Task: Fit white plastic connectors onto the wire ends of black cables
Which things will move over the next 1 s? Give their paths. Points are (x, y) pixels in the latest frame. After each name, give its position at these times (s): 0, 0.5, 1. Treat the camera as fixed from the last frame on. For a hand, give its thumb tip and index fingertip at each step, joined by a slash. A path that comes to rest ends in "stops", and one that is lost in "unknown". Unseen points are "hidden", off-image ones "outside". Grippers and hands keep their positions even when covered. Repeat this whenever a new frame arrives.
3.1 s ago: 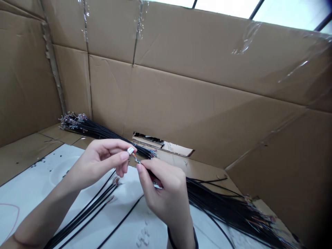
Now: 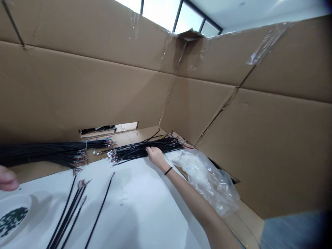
right hand: (144, 155)/(145, 150) (146, 175)/(148, 173) (160, 225)/(160, 233)

